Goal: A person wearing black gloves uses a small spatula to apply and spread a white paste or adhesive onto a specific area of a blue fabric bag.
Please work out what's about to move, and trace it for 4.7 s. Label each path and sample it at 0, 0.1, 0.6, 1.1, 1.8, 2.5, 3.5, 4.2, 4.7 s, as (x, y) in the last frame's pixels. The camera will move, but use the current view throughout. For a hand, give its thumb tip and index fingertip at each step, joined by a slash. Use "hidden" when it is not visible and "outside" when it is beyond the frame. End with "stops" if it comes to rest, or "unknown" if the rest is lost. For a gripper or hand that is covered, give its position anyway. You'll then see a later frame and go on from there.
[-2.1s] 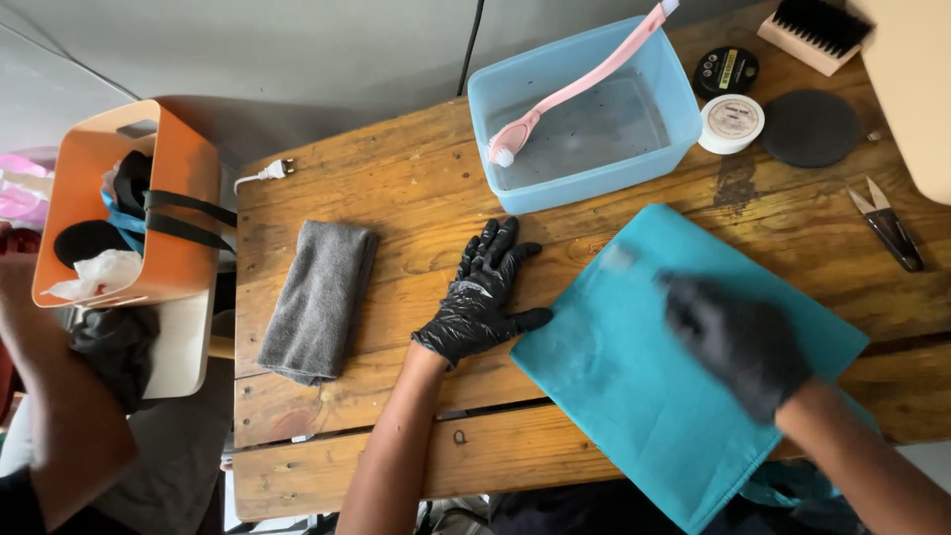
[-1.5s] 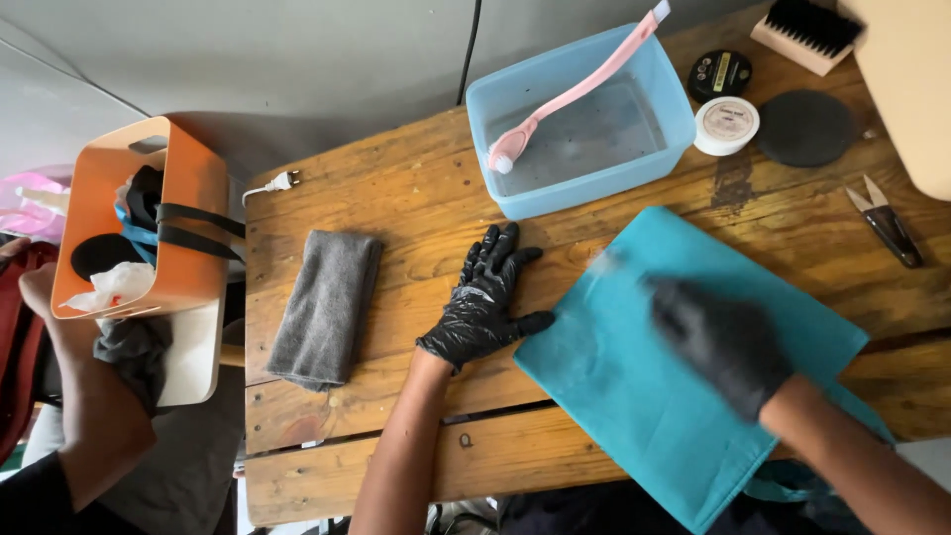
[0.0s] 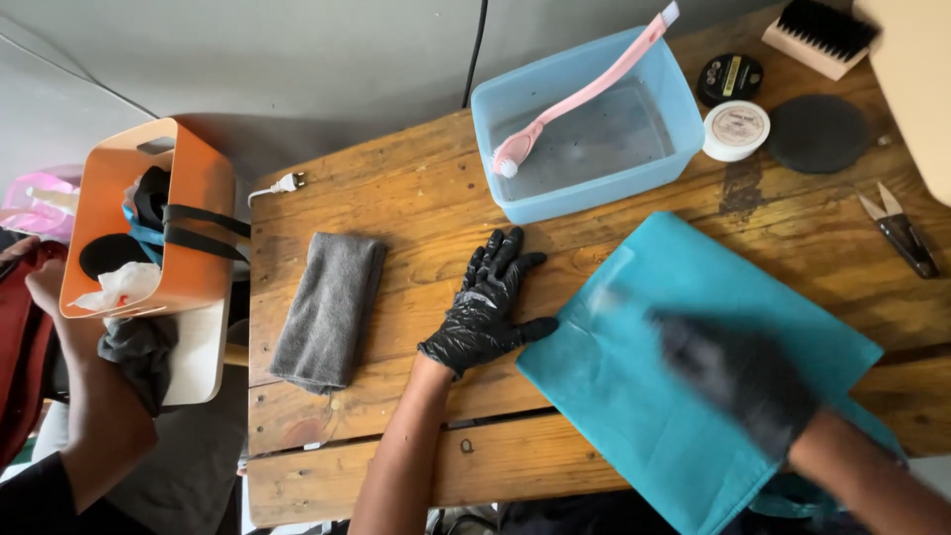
teal fabric tote bag: (695, 372) (695, 372) (691, 373) (717, 387) (685, 344) (683, 343) (683, 345) (680, 345) (683, 353)
small clear toothbrush: (642, 312) (673, 272) (600, 133) (595, 126) (613, 144) (653, 285) (631, 277) (630, 304) (626, 312)
left hand: (553, 324)/(541, 255) (552, 323)/(540, 255) (608, 286)/(586, 260) (644, 303)/(614, 299) (573, 273)/(545, 295) (568, 276)/(568, 226) (566, 267)/(571, 227) (578, 269)/(570, 217) (568, 260)/(564, 240)
right hand: (669, 356)/(656, 320) (700, 304)/(689, 280) (606, 142)/(623, 140) (593, 133)/(618, 122) (604, 149)/(628, 144) (698, 286)/(671, 271) (661, 287)/(645, 271) (650, 310)/(645, 299) (652, 313)/(641, 304)

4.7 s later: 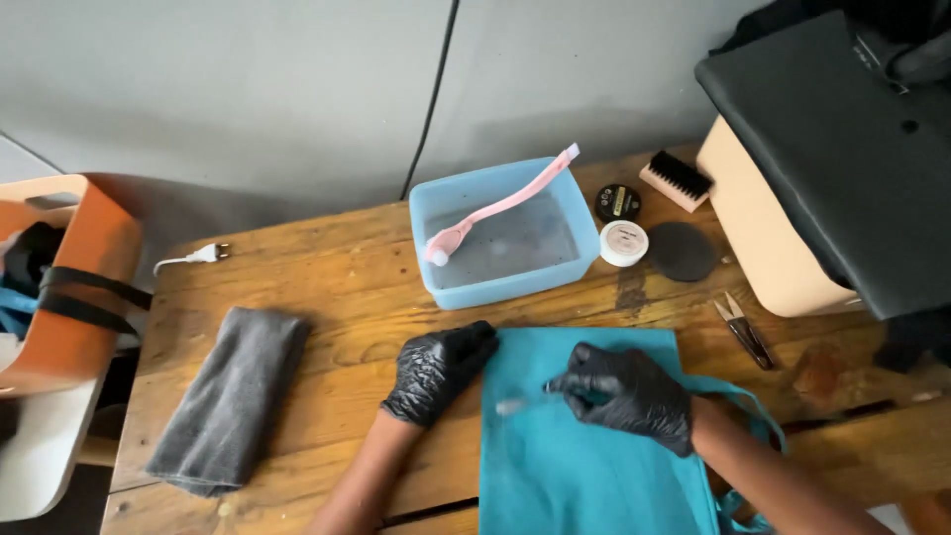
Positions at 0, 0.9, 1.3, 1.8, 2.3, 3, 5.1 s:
teal fabric tote bag: (591, 438) (595, 422) (593, 423) (585, 414) (583, 407) (584, 407) (601, 375)
small clear toothbrush: (541, 398) (538, 359) (527, 396) (524, 370) (534, 356) (539, 383) (547, 365)
left hand: (489, 347)/(486, 328) (482, 342)/(470, 333) (475, 337)/(468, 327) (472, 327)/(463, 322) (472, 325)/(464, 314) (468, 331)/(463, 313) (480, 441)/(470, 443)
right hand: (564, 399)/(554, 391) (567, 364)/(553, 354) (552, 396)/(529, 385) (547, 379)/(535, 367) (563, 369)/(540, 353) (563, 384)/(547, 381) (569, 364)/(563, 355)

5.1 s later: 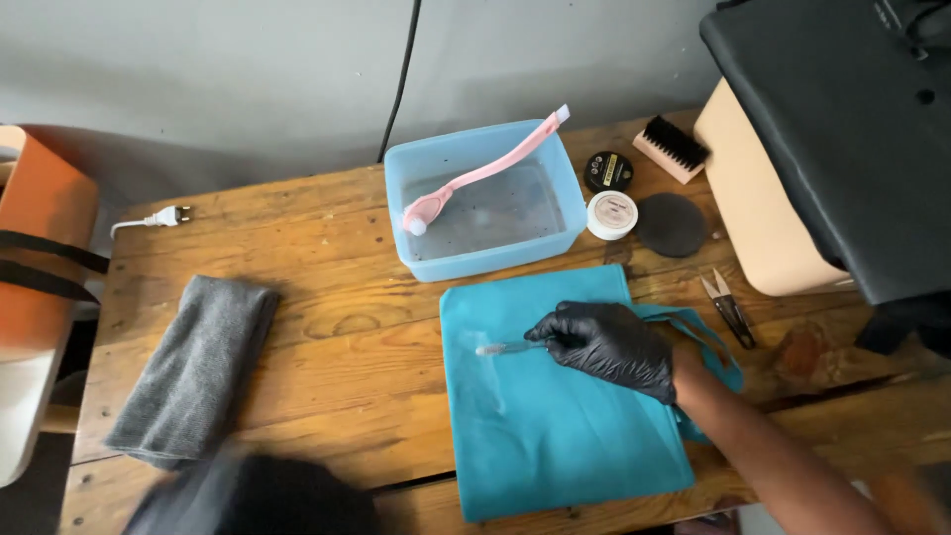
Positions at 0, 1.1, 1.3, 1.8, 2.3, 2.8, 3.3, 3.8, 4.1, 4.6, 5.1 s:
small clear toothbrush: (523, 346) (494, 202) (500, 193) (535, 359) (519, 336) (501, 335) (486, 340) (498, 369) (526, 395) (530, 358) (500, 345)
left hand: (412, 472)/(402, 472) (446, 329)/(437, 300) (441, 323)/(435, 292) (441, 350)/(436, 293) (447, 353)/(438, 292) (437, 355)/(437, 293) (457, 430)/(437, 307) (459, 430)/(436, 305) (458, 431)/(439, 305) stops
right hand: (546, 345)/(540, 336) (498, 209)/(518, 207) (520, 200)/(521, 192) (569, 359)/(540, 345) (537, 341)/(524, 325) (516, 345)/(503, 327) (496, 349)/(484, 326) (509, 352)/(494, 328) (548, 386)/(528, 386) (557, 359)/(538, 350) (509, 354)/(496, 333)

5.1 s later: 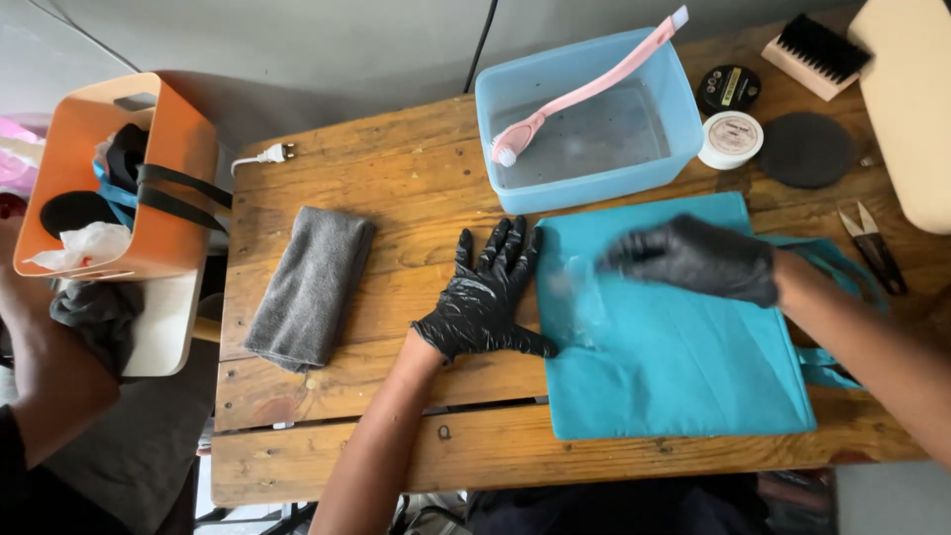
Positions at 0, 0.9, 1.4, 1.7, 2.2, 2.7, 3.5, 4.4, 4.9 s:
small clear toothbrush: (597, 272) (589, 309) (589, 298) (599, 269) (613, 255) (616, 261) (586, 269) (631, 342) (607, 193)
left hand: (549, 356)/(539, 236) (546, 358)/(536, 242) (546, 351)/(535, 234) (546, 352)/(534, 237) (549, 356)/(528, 231) (549, 354)/(528, 230) (525, 289)/(541, 237) (539, 291)/(537, 232) (546, 288)/(536, 232)
right hand: (608, 281)/(593, 261) (607, 311)/(586, 293) (602, 306)/(581, 286) (621, 278)/(598, 259) (642, 260)/(619, 256) (645, 266)/(621, 257) (607, 274)/(594, 264) (664, 331)/(636, 323) (641, 194)/(619, 189)

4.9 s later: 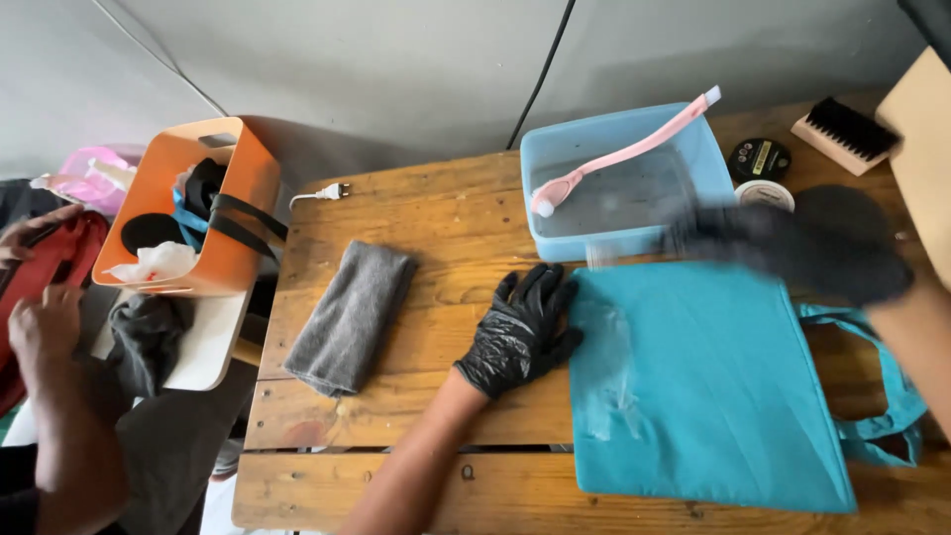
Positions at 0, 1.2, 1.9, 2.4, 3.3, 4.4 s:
teal fabric tote bag: (698, 383) (685, 426) (609, 434) (581, 452) (581, 410) (562, 389)
small clear toothbrush: (642, 248) (706, 198) (704, 204) (741, 197) (658, 333) (644, 290)
left hand: (578, 335)/(571, 280) (603, 320)/(591, 312) (546, 418)/(495, 420) (657, 385)/(646, 341) (554, 294)/(523, 301) (552, 318)/(531, 267)
right hand: (675, 251)/(653, 246) (731, 200)/(733, 215) (730, 217)/(721, 197) (797, 244)/(762, 217) (685, 323)/(667, 311) (662, 302)/(662, 304)

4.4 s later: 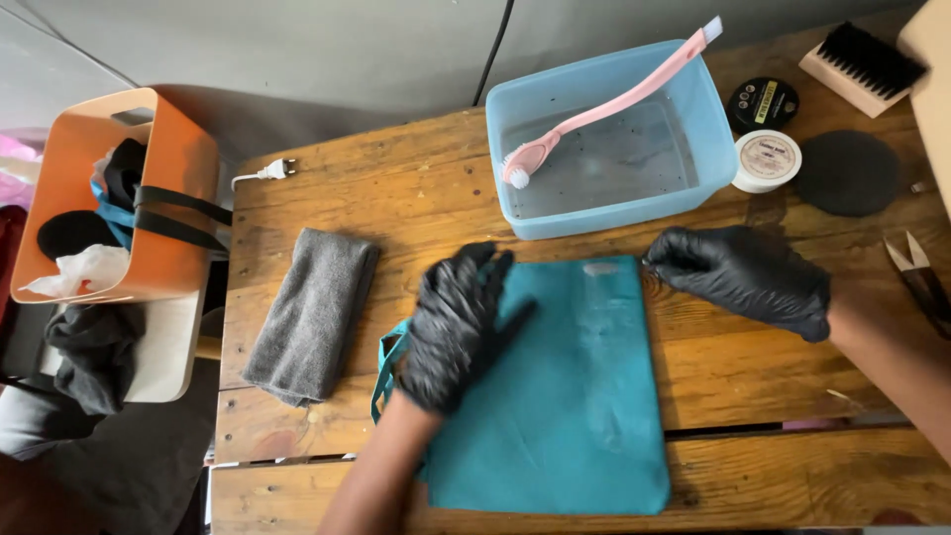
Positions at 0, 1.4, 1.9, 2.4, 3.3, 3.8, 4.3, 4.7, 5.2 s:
small clear toothbrush: (633, 266) (634, 266) (674, 291) (661, 263) (648, 266) (623, 278) (624, 280) (636, 160) (612, 140)
left hand: (533, 307)/(505, 252) (569, 402)/(538, 269) (571, 401)/(538, 272) (570, 401)/(539, 271) (570, 399)/(540, 271) (570, 399)/(539, 268) (569, 398)/(539, 268) (555, 336)/(528, 256) (518, 290)/(499, 245)
right hand: (653, 279)/(653, 281) (659, 276)/(667, 282) (698, 280)/(694, 287) (685, 265)/(684, 273) (672, 273)/(669, 281) (643, 292)/(643, 294) (644, 291)/(645, 293) (664, 184)/(668, 182) (639, 150)/(644, 163)

